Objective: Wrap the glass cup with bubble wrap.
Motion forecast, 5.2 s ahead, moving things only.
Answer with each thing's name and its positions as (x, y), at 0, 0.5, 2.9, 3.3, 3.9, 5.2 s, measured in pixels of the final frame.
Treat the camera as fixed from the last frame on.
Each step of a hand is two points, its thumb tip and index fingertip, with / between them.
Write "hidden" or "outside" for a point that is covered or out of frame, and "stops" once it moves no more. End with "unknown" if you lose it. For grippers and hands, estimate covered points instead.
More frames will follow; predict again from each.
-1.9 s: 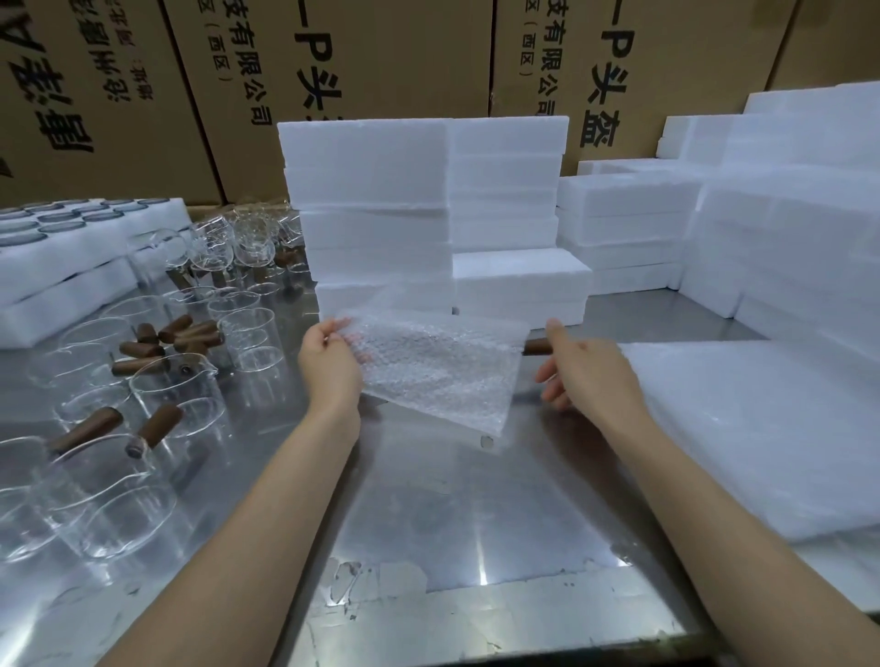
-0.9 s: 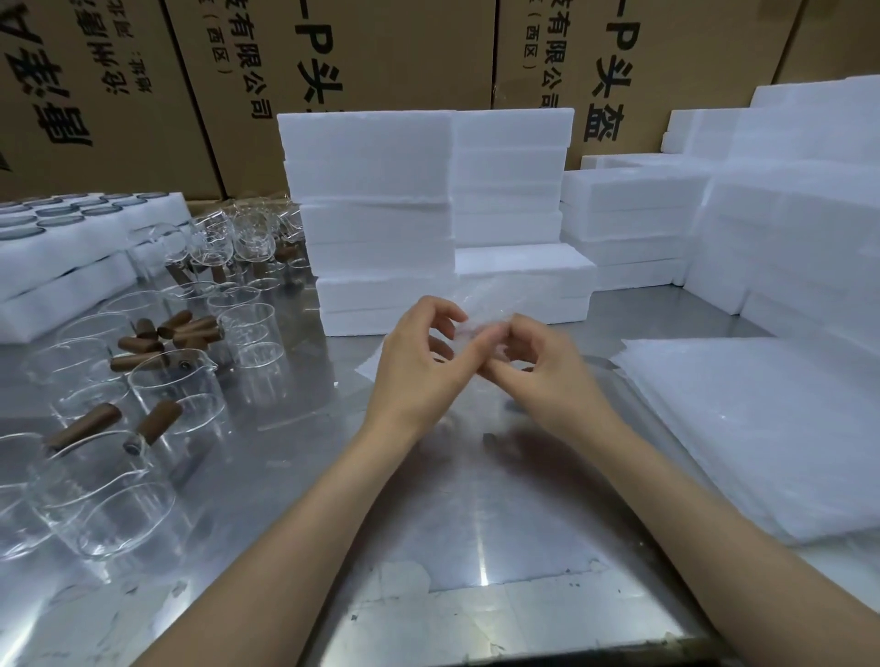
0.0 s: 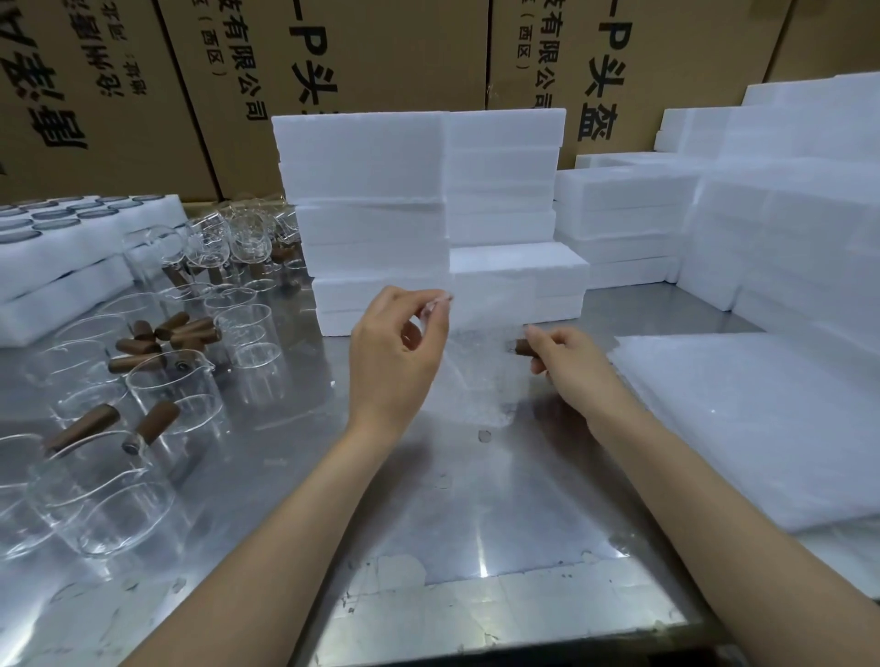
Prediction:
bubble wrap bag: (481, 330) (515, 353) hidden hidden (537, 360) (479, 346)
glass cup with wooden handle: (484, 369) (616, 256) hidden hidden (483, 350) (476, 353)
left hand: (442, 298)/(450, 298) (503, 353)/(502, 344) (433, 324)/(416, 286) (482, 358)/(457, 280) (504, 389)/(479, 317) (508, 380)/(510, 338)
right hand: (531, 319)/(528, 347) (652, 285)/(646, 292) unknown

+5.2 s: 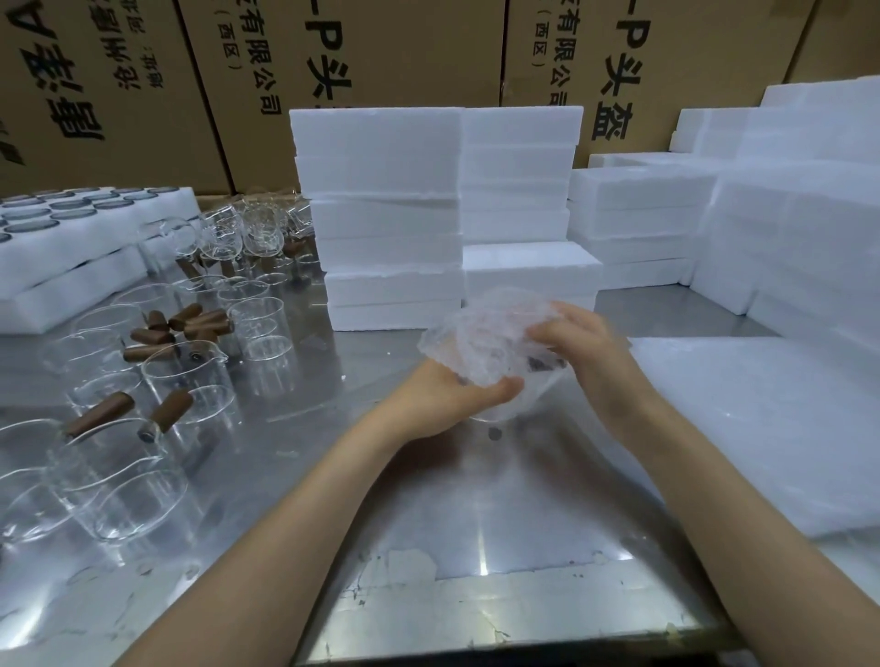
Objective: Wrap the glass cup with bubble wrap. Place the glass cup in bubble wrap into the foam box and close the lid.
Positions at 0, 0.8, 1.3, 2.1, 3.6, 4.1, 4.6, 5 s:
bubble wrap bag: (492, 344) (490, 366) (482, 362) (489, 370) (494, 374) (496, 379) (495, 380) (505, 372)
glass cup with wooden handle: (488, 351) (489, 382) (482, 383) (488, 380) stops
white foam box base: (550, 297) (550, 297) (550, 297) (550, 297) (545, 338) (555, 338) stops
white foam box lid: (531, 263) (531, 263) (531, 263) (531, 263) (530, 292) (551, 304) (660, 251) (647, 287)
left hand: (521, 378)/(524, 337) (503, 369)/(494, 377) (487, 367)/(479, 373) (423, 324)/(442, 319) (439, 355)/(453, 336) (454, 353)/(465, 348) (461, 323)/(461, 336) (532, 415)/(505, 331)
right hand: (521, 330)/(504, 326) (522, 334)/(502, 354) (501, 352)/(479, 378) (602, 306)/(584, 302) (604, 285)/(617, 316) (635, 303)/(633, 341) (755, 256)/(768, 271) (720, 265)/(758, 251)

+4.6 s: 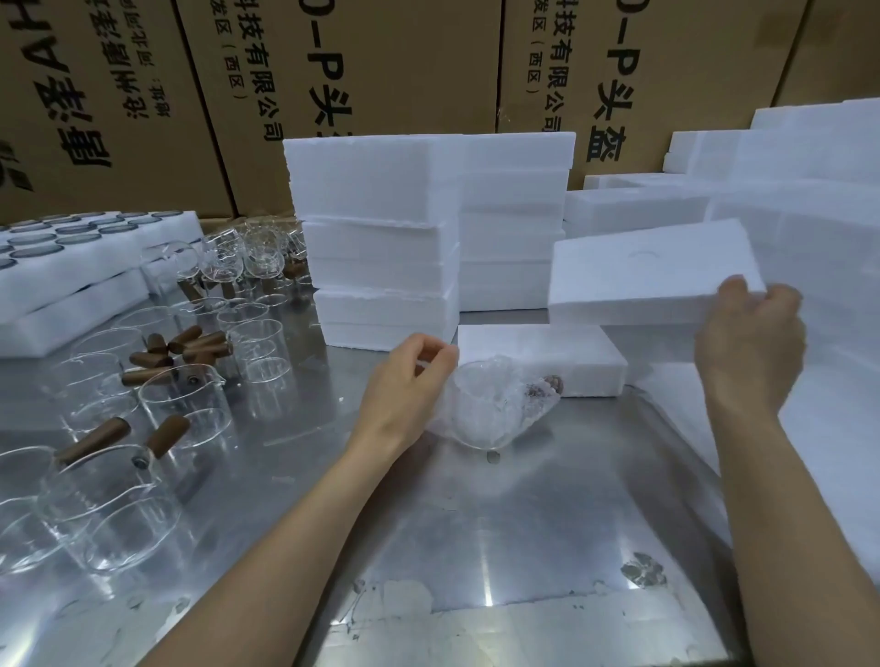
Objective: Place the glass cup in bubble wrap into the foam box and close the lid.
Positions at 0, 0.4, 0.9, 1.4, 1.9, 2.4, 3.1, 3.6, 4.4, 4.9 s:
bubble wrap bag: (492, 402) (501, 394) (469, 335) (492, 362) (480, 376) (476, 364) (477, 363) (475, 359) hidden hidden
glass cup with wooden handle: (487, 406) (487, 396) (455, 346) (475, 367) (475, 380) (462, 371) (463, 370) (462, 366) hidden hidden
white foam box base: (543, 358) (543, 358) (524, 384) (510, 417) (510, 417) (510, 402) (511, 400) (507, 416) stops
white foam box lid: (653, 272) (642, 307) (660, 317) (660, 317) (660, 317) (660, 317) (589, 291) (594, 236) (512, 340) (507, 339)
left hand: (457, 345)/(458, 358) (529, 438)/(502, 352) (487, 359)/(457, 316) (505, 385)/(476, 327) (501, 424)/(473, 324) (481, 411)/(447, 314) (481, 412)/(458, 322) (497, 378)/(448, 302) (454, 403)/(435, 319) (449, 394)/(434, 323)
right hand: (747, 276)/(762, 290) (713, 286)/(750, 271) (561, 343)/(535, 353) (564, 341)/(550, 310) (520, 351)/(520, 359) (620, 344)/(624, 301) (587, 297)/(595, 277) (682, 257)/(655, 230) (562, 308)/(559, 324) (561, 308)/(544, 316)

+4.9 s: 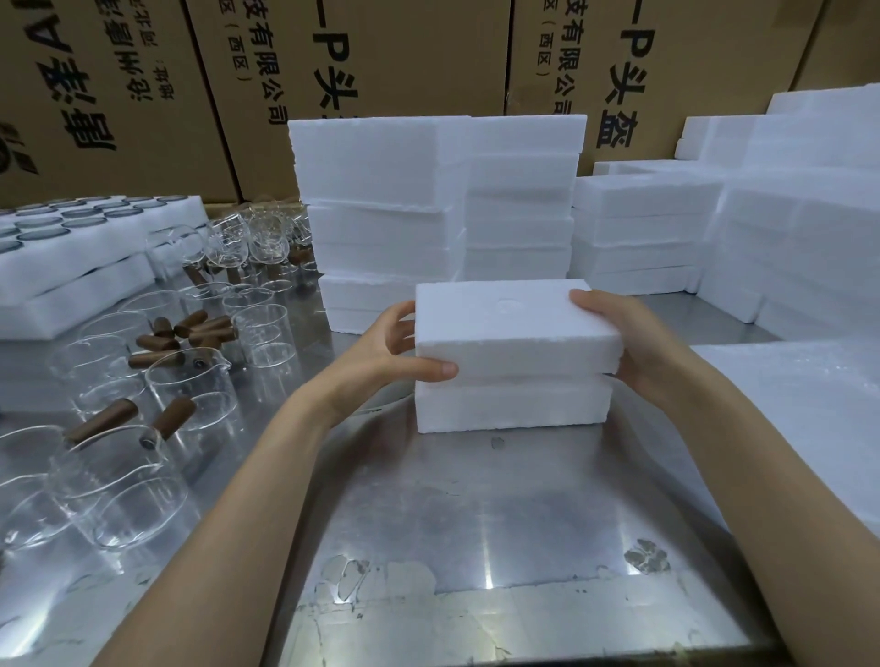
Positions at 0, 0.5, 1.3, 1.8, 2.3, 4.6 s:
white foam box base: (513, 403) (513, 403) (513, 403) (526, 398) (585, 324) (637, 156)
white foam box lid: (514, 325) (517, 341) (516, 339) (527, 330) (572, 259) (639, 120)
left hand: (454, 379)/(440, 309) (451, 393)/(447, 327) (456, 329)/(474, 346) (487, 334)/(469, 334) (527, 290)/(513, 297) (529, 312)/(515, 284)
right hand: (569, 295)/(552, 303) (568, 315)/(556, 325) (564, 318)/(557, 326) (577, 307)/(567, 298) (673, 286)/(638, 321) (678, 116)/(672, 146)

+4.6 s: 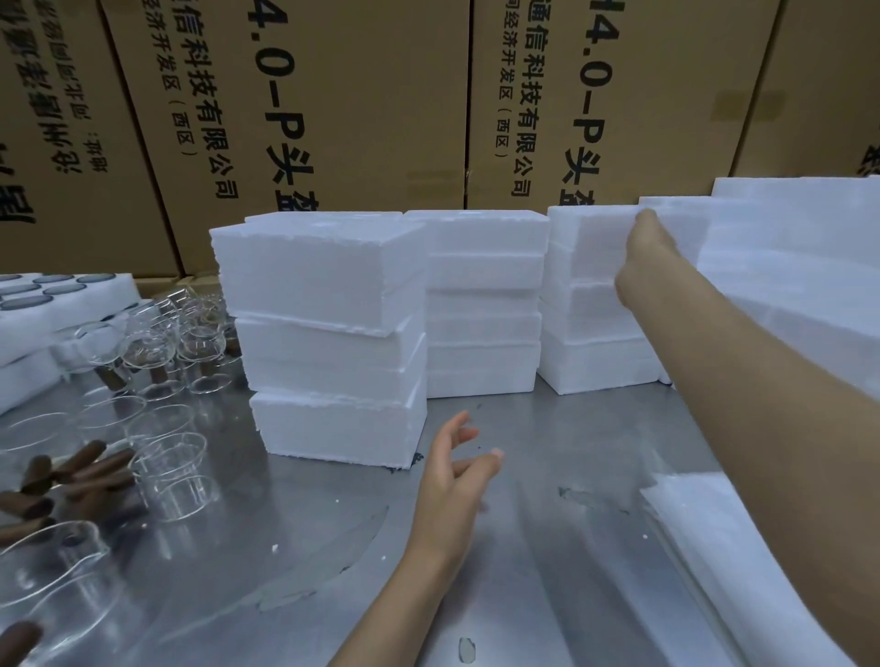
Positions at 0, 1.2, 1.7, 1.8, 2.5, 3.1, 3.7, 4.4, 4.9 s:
white foam box base: (605, 261) (630, 265) stops
white foam box lid: (605, 226) (633, 229) stops
stack of white foam boxes: (327, 341) (314, 344) (295, 345) stops
white foam box with lid: (484, 250) (484, 250) (484, 250) (484, 250) (474, 251) (515, 235) (498, 464) (469, 540) (489, 643)
left hand: (499, 453)/(482, 408) (292, 443)/(243, 418) (312, 451)/(223, 440) (327, 461)/(261, 426) (458, 303)/(395, 270) (483, 307)/(443, 253) (435, 555)/(401, 471) (389, 554)/(349, 485) (420, 571)/(386, 492)
right hand: (642, 220)/(638, 245) (412, 446)/(401, 404) (443, 434)/(437, 396) (475, 421)/(476, 388) (544, 286)/(564, 268) (568, 292)/(583, 260) (593, 516)/(590, 470) (582, 523)/(583, 489) (591, 473)/(585, 493)

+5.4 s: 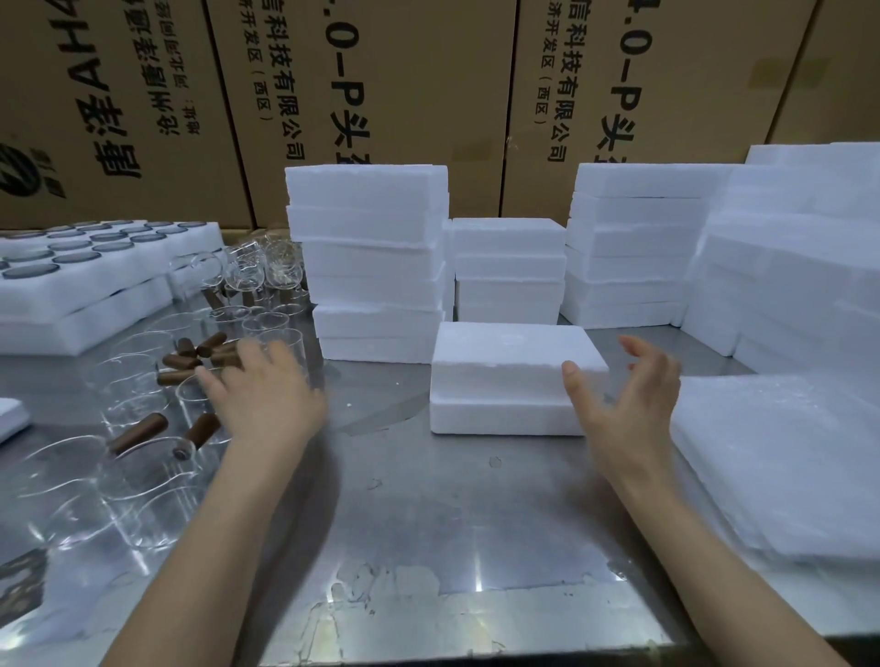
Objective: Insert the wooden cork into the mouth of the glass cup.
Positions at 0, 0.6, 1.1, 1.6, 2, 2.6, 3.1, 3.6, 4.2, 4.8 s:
glass cup with wooden handle: (206, 402) (308, 319) (508, 385) (525, 375) (503, 394) (529, 388) (513, 390) (517, 363) (508, 363) (515, 374)
left hand: (307, 383)/(267, 356) (342, 351)/(373, 279) (481, 396)/(577, 410) (572, 393)/(547, 333) (517, 337)/(513, 319) (529, 410)/(537, 336) (561, 404)/(536, 366) (553, 380)/(509, 343) (555, 366)/(515, 305) (506, 340)/(519, 329)
right hand: (568, 367)/(620, 337) (571, 361)/(602, 333) (567, 361)/(550, 403) (583, 356)/(568, 416) (573, 365)/(564, 427) (597, 357)/(583, 421) (580, 361)/(567, 428) (569, 353)/(557, 379) (546, 358)/(539, 396) (558, 361)/(562, 407)

